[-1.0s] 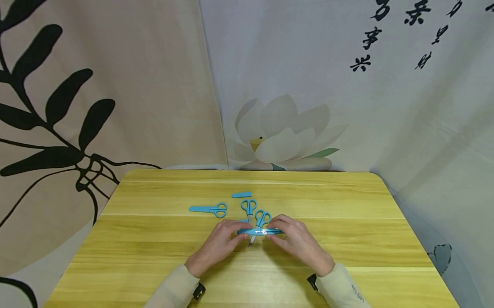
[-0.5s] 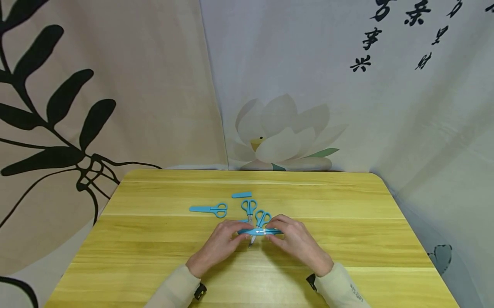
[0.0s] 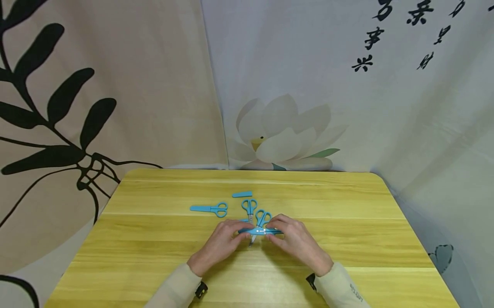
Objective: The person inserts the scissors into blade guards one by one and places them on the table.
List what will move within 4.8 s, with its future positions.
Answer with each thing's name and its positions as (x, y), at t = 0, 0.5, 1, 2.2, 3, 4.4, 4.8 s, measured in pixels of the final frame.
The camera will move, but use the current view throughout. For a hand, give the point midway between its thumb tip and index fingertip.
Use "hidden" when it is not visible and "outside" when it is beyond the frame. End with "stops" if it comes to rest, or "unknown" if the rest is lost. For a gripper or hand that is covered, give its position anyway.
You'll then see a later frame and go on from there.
blue-handled scissors: (267, 232) (265, 231) (263, 233) (253, 235) (218, 230) (211, 229) (212, 229)
blue blade guard: (250, 232) (252, 231) (249, 233) (239, 233) (204, 228) (197, 227) (194, 227)
left hand: (248, 232) (250, 232) (250, 234) (236, 232) (204, 229) (196, 228) (200, 221)
right hand: (261, 233) (261, 232) (260, 233) (261, 223) (272, 222) stops

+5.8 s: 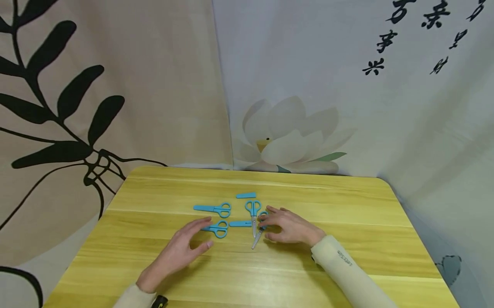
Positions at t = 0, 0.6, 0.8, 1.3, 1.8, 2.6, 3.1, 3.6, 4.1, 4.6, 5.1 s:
blue-handled scissors: (262, 228) (265, 232) (265, 232) (267, 234) (278, 238) (288, 240) (289, 238) (290, 238) (289, 237) (284, 237) (281, 233)
left hand: (208, 230) (210, 235) (210, 235) (215, 234) (231, 224) (243, 219) (244, 222) (244, 220) (249, 221) (248, 225) (246, 227)
right hand: (258, 231) (259, 233) (259, 233) (263, 235) (276, 238) (287, 240) (288, 239) (288, 238) (287, 239) (283, 238) (278, 235)

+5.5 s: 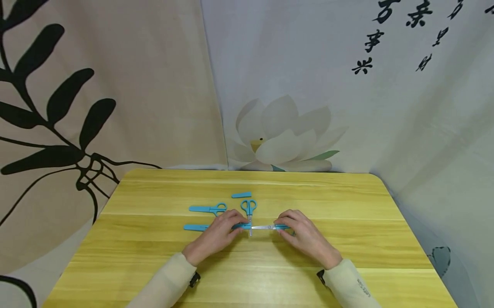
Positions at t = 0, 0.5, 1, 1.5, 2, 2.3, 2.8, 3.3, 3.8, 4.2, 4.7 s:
right hand: (272, 229) (271, 228) (270, 228) (267, 228) (264, 228) stops

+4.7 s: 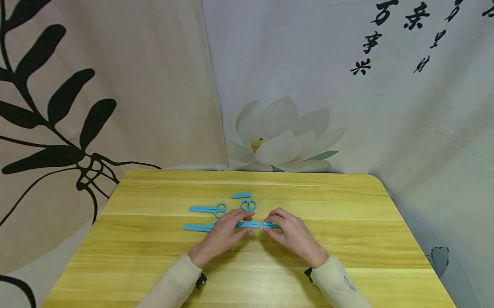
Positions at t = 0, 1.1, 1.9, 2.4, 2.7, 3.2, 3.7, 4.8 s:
blue-handled scissors: (265, 225) (266, 227) (264, 227) (263, 228) (260, 232) (259, 230) (241, 236) (207, 247)
blue blade guard: (249, 225) (250, 227) (250, 228) (250, 228) (248, 232) (246, 231) (228, 234) (193, 243)
left hand: (249, 223) (244, 227) (247, 228) (247, 229) (248, 233) (244, 232) (225, 235) (195, 245)
right hand: (261, 227) (262, 229) (259, 230) (258, 230) (256, 233) (256, 227) (269, 219) (276, 219)

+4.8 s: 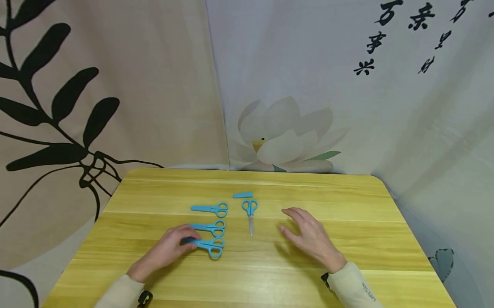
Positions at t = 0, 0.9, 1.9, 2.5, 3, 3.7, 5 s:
left hand: (196, 243) (191, 245) (192, 239) (189, 234) (190, 232) (197, 231) (205, 225)

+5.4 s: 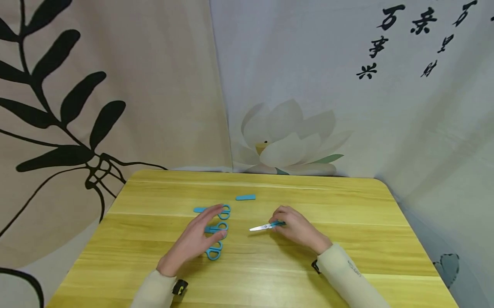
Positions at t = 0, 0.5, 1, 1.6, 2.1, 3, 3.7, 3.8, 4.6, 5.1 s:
blue-handled scissors: (269, 226) (281, 232) (283, 234) (285, 235) (283, 234) (283, 234) (286, 230) (287, 229) (295, 221) (292, 220)
blue blade guard: (245, 198) (245, 198) (245, 198) (250, 197) (250, 198) (251, 201) (256, 201) (258, 202) (262, 213) (259, 218)
left hand: (221, 218) (234, 203) (242, 191) (247, 192) (245, 196) (246, 202) (253, 201) (254, 203) (260, 214) (258, 219)
right hand: (267, 228) (278, 234) (280, 236) (282, 236) (280, 235) (280, 235) (284, 231) (284, 231) (291, 223) (290, 223)

